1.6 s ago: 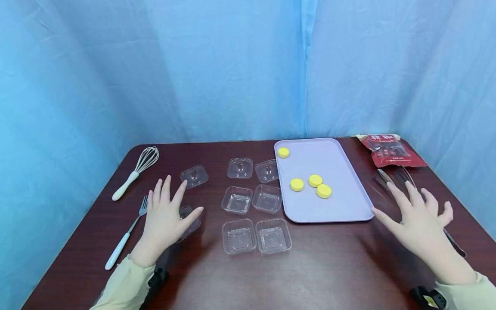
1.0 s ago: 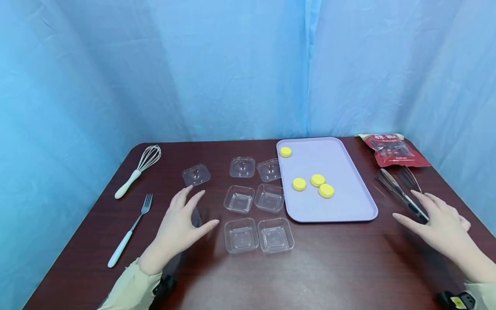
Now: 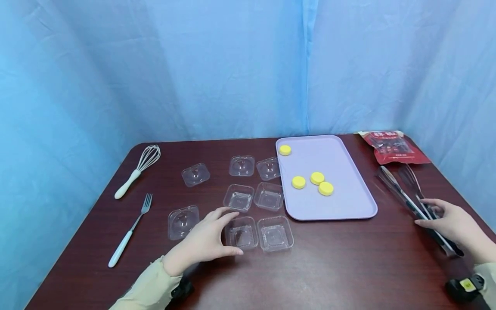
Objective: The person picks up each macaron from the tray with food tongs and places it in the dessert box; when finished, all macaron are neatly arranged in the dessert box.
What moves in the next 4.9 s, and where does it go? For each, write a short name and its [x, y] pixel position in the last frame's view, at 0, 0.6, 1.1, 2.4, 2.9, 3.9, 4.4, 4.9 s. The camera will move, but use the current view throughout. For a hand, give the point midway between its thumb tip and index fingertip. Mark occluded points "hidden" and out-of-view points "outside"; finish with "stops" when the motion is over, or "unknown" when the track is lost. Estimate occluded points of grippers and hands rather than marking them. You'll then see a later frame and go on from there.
metal food tongs: [419, 208] [413, 206] [385, 194] [366, 204] [365, 203] [341, 205] [316, 214] [293, 225]
yellow macaron: [325, 188] [325, 188] [325, 188] [325, 188] [324, 189] [298, 190] [272, 203] [252, 220]
right hand: [423, 210] [417, 210] [391, 203] [371, 208] [371, 207] [351, 206] [326, 212] [305, 224]

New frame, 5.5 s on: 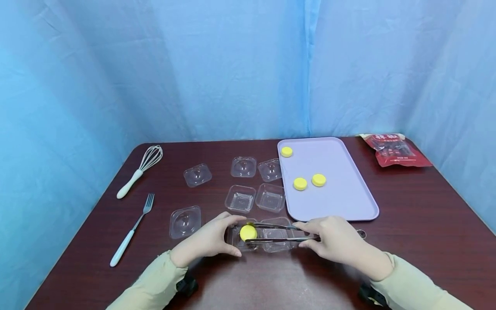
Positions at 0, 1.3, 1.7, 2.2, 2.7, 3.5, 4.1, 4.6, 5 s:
metal food tongs: [288, 233] [286, 233] [297, 227] [321, 212] [345, 194] [355, 191] stops
right hand: [299, 232] [298, 232] [305, 227] [328, 214] [351, 199] [362, 195] stops

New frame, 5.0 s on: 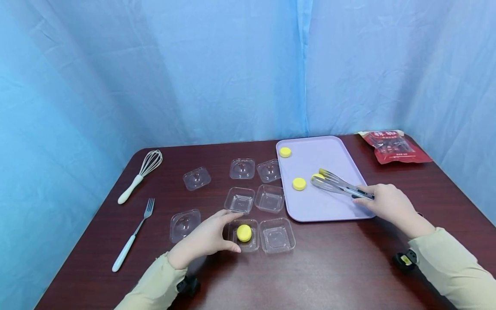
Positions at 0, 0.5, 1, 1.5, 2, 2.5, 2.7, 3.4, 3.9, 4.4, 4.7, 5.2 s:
metal food tongs: [352, 191] [352, 191] [352, 191] [352, 191] [352, 191] [351, 191] [352, 191] [354, 190] [353, 198] [351, 209] [349, 217] [342, 229]
yellow macaron: [318, 179] [318, 179] [318, 179] [317, 179] [317, 179] [317, 179] [318, 179] [316, 177] [310, 185] [303, 199] [299, 210] [291, 227]
left hand: [247, 230] [262, 223] [280, 230] [283, 234] [282, 233] stops
right hand: [358, 195] [359, 195] [358, 195] [358, 195] [358, 195] [358, 195] [358, 194] [362, 194] [360, 199] [356, 211] [353, 220] [345, 231]

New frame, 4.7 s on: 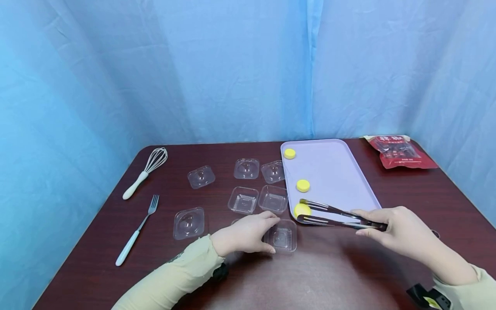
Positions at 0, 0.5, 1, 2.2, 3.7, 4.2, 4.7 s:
metal food tongs: [353, 220] [345, 232] [338, 238] [333, 233] [341, 196] stops
yellow macaron: [302, 211] [294, 228] [289, 236] [279, 233] stops
right hand: [356, 223] [348, 234] [342, 238] [337, 234] [346, 198] stops

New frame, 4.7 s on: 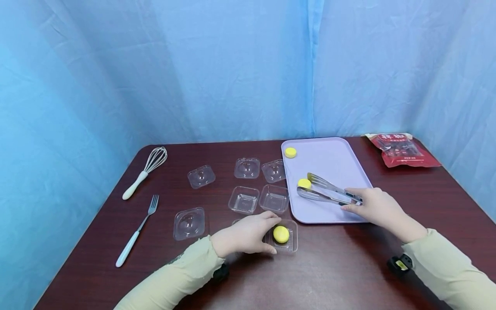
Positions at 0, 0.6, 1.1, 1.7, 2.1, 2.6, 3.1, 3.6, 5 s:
metal food tongs: [339, 195] [339, 195] [339, 195] [339, 194] [339, 194] [340, 195] [341, 195] [344, 193] [314, 194]
yellow macaron: [304, 184] [305, 184] [304, 184] [305, 184] [304, 184] [305, 184] [306, 184] [308, 181] [281, 186]
right hand: [345, 199] [345, 197] [345, 197] [346, 198] [346, 198] [347, 199] [347, 199] [350, 196] [319, 196]

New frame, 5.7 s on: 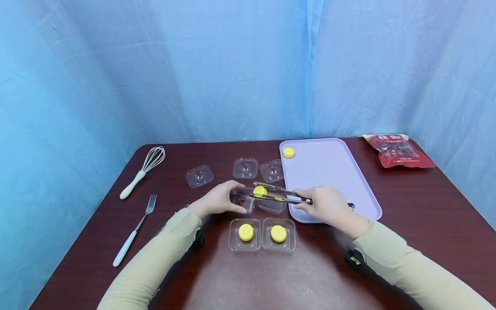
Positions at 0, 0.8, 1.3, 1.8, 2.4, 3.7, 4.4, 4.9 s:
metal food tongs: [290, 196] [277, 197] [275, 198] [277, 199] [288, 195] [321, 156] [316, 158] [312, 158]
yellow macaron: [260, 192] [249, 196] [246, 200] stops
right hand: [297, 198] [285, 198] [283, 199] [285, 199] [296, 196] [329, 161] [323, 162] [320, 165]

